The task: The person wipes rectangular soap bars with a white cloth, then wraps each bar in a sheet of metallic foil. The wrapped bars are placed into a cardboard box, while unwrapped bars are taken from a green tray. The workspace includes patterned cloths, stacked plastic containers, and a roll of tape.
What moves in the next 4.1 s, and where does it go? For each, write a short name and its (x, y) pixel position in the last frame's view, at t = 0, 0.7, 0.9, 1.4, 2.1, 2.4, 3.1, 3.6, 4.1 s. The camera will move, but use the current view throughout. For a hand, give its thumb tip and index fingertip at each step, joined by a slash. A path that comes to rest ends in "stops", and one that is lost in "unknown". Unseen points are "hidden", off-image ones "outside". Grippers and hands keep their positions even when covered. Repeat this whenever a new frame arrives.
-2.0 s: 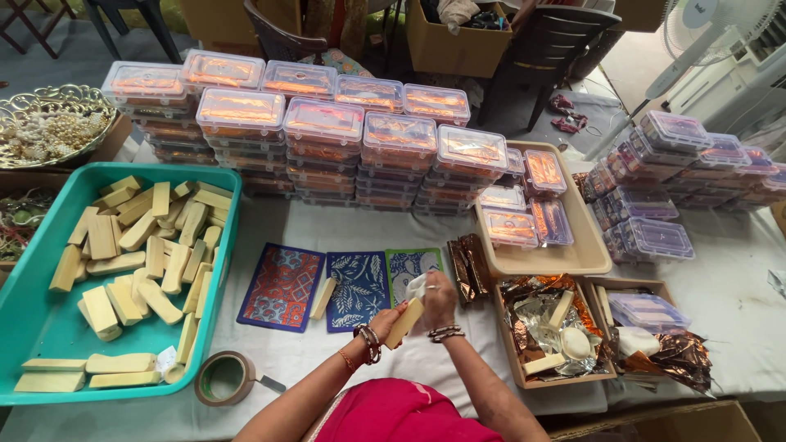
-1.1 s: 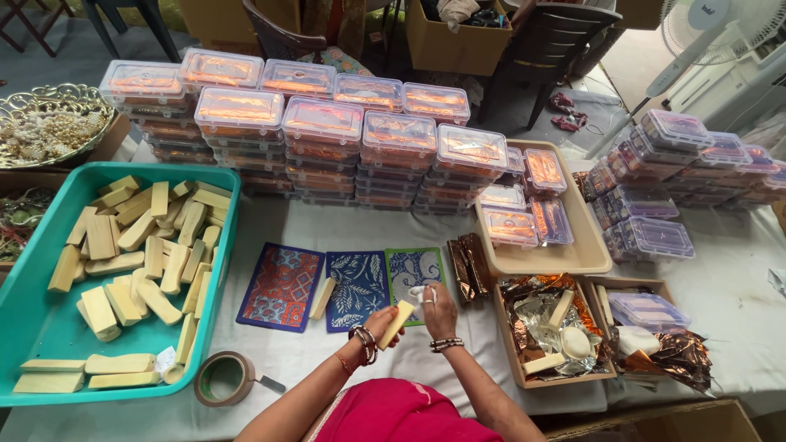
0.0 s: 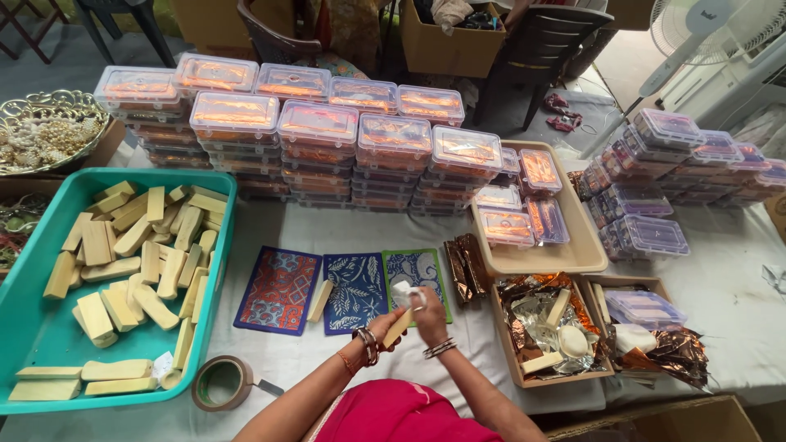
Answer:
yellowish soap bar: (398, 328) (393, 331) (403, 324) (386, 329) (361, 336) (361, 336) hidden hidden hidden
pale cream soap bar: (319, 301) (319, 301) (319, 301) (319, 301) (322, 293) (323, 290) (401, 318) hidden hidden
white wiping cloth: (407, 293) (393, 292) (410, 290) (378, 298) (417, 312) (417, 312) (411, 288) (383, 298) (393, 298)
left hand: (399, 306)/(406, 319) (395, 303)/(404, 311) (405, 306)/(410, 314) (389, 298)/(402, 304) (337, 301)/(330, 280) (326, 300)/(317, 280) (396, 305)/(403, 306) stops
right hand: (411, 294)/(412, 290) (395, 301)/(396, 291) (420, 286)/(414, 288) (385, 313)/(381, 300) (417, 331)/(419, 314) (420, 330)/(419, 315) (417, 282)/(414, 280) (386, 304)/(384, 294) (404, 292)/(403, 294)

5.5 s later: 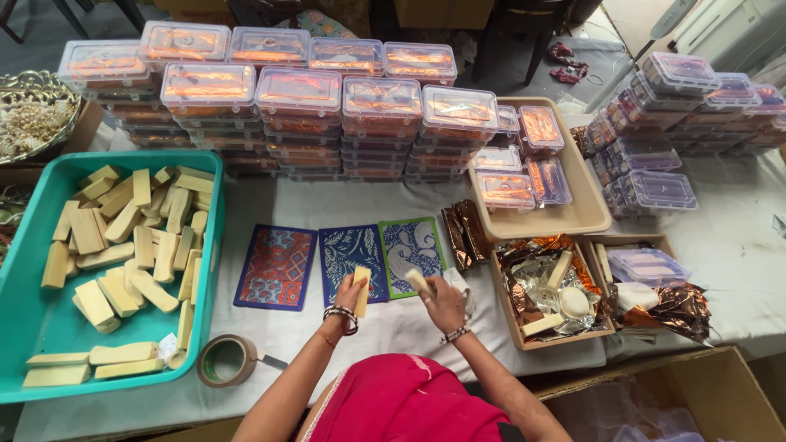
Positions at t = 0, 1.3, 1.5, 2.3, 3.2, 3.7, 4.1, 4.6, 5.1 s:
yellowish soap bar: (420, 284) (391, 281) (388, 282) (383, 282) (384, 282) (383, 283) (384, 282) (381, 284) hidden
pale cream soap bar: (361, 290) (396, 288) (395, 291) (391, 294) (391, 294) (391, 293) (390, 293) (389, 293) hidden
copper and silver foil sheet: hidden (527, 260) (527, 260) (535, 261) (570, 263) (579, 261) (579, 265) (475, 246) (379, 255)
left hand: (365, 278)/(364, 275) (392, 298)/(387, 271) (394, 301)/(385, 271) (389, 304)/(375, 276) (391, 305)/(377, 277) (389, 306)/(376, 277) (386, 308)/(375, 277) (382, 305)/(371, 278) (354, 300)/(366, 284)
right hand: (421, 295)/(425, 283) (444, 313)/(444, 295) (471, 282)/(470, 276) (533, 279)/(539, 277) (583, 271)/(587, 277) (594, 269)/(597, 272) (598, 266)/(603, 266) (451, 255)/(454, 249) (388, 295)/(379, 293)

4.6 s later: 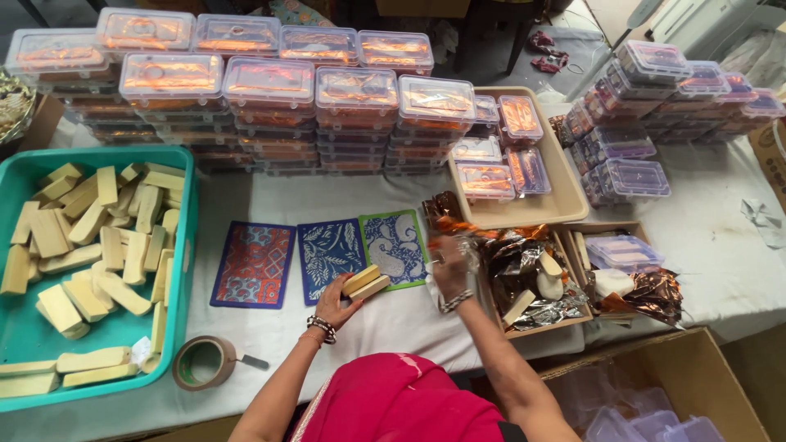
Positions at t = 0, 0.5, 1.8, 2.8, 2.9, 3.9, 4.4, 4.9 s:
yellowish soap bar: (361, 279) hidden (391, 279) (351, 265) (351, 267) (348, 275) (351, 273) (345, 277)
pale cream soap bar: (370, 289) hidden (397, 290) (352, 274) (350, 276) (347, 283) (350, 280) (344, 284)
copper and silver foil sheet: (454, 239) (358, 250) (337, 247) (346, 246) stops
left hand: (362, 301)/(351, 273) (334, 297)/(345, 281) (349, 294)/(358, 276) (336, 309)/(332, 290) (332, 302)/(326, 290) (345, 287)/(342, 265) (343, 286)/(341, 266) (337, 292)/(340, 269)
right hand: (431, 248)/(434, 242) (368, 291)/(359, 289) (391, 301)/(401, 279) (358, 284)/(360, 257) (357, 286)/(358, 259) (351, 290)/(348, 264) (366, 284)/(363, 267) (353, 298)/(349, 269)

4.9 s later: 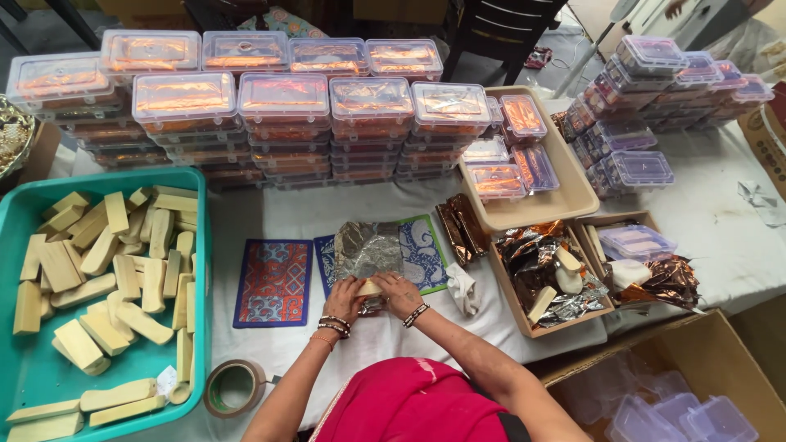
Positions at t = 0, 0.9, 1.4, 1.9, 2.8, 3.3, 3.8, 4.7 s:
right hand: (379, 305)/(372, 277) (381, 296)/(370, 279) (380, 297)/(371, 278) (380, 295)/(371, 275) (379, 271)/(378, 247) (382, 291)/(378, 274) (380, 293)/(376, 278) (384, 296)/(374, 280)

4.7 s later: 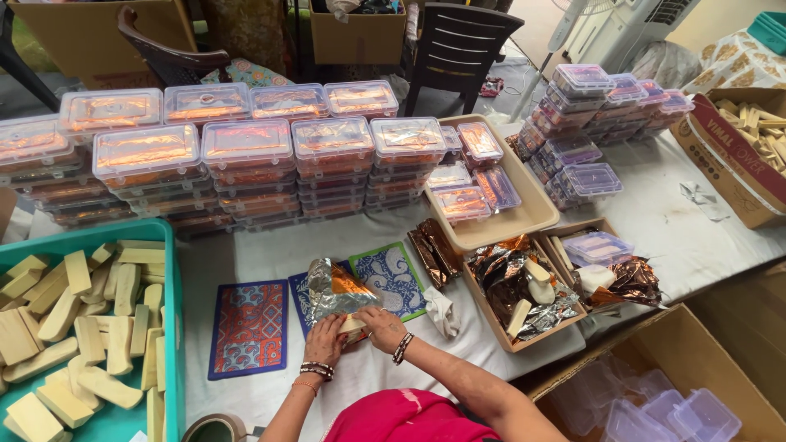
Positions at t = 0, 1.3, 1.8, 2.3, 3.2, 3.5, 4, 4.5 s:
left hand: (343, 335)/(343, 313) (345, 346)/(343, 328) (339, 339)/(337, 334) (336, 334)/(337, 327) (337, 321)/(337, 315) (347, 334)/(349, 321) (346, 335)/(347, 311) (345, 332)/(346, 311)
right hand: (365, 330)/(353, 314) (367, 329)/(354, 317) (364, 330)/(351, 319) (359, 336)/(352, 316) (365, 323)/(354, 314) (364, 321)/(356, 314) (362, 310)/(361, 309) (366, 304)/(369, 305)

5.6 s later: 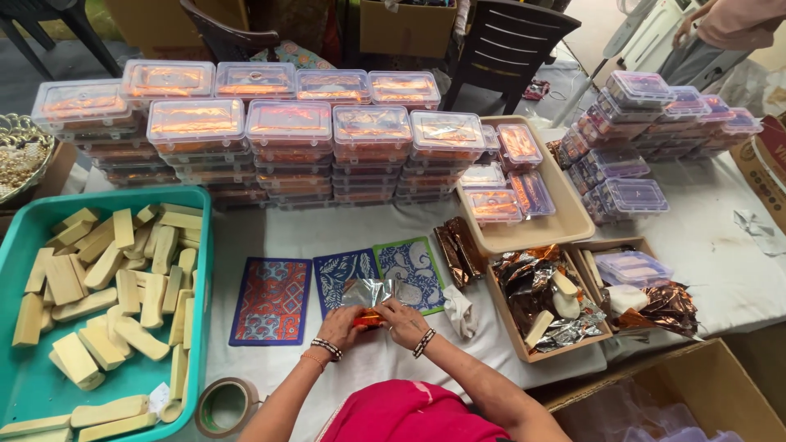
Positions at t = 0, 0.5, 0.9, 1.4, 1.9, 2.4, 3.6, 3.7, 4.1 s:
copper and silver foil sheet: (368, 301) (369, 300) (380, 301) (380, 301) (367, 301) (371, 316) (371, 304) (372, 303) (382, 291)
left hand: (361, 327)/(362, 306) (359, 308)/(365, 294) (364, 302)/(365, 297) (364, 302)/(366, 300) (363, 317)/(365, 295) (363, 320)/(365, 305) (359, 298)/(359, 288) (353, 294)/(347, 278) (375, 299)/(378, 282)
right hand: (384, 325)/(374, 307) (384, 296)/(373, 288) (481, 104)/(481, 96) (380, 245)/(377, 230) (379, 317)/(373, 296) (385, 322)/(376, 303) (384, 318)/(380, 291) (387, 315)/(388, 292) (399, 297)/(381, 304)

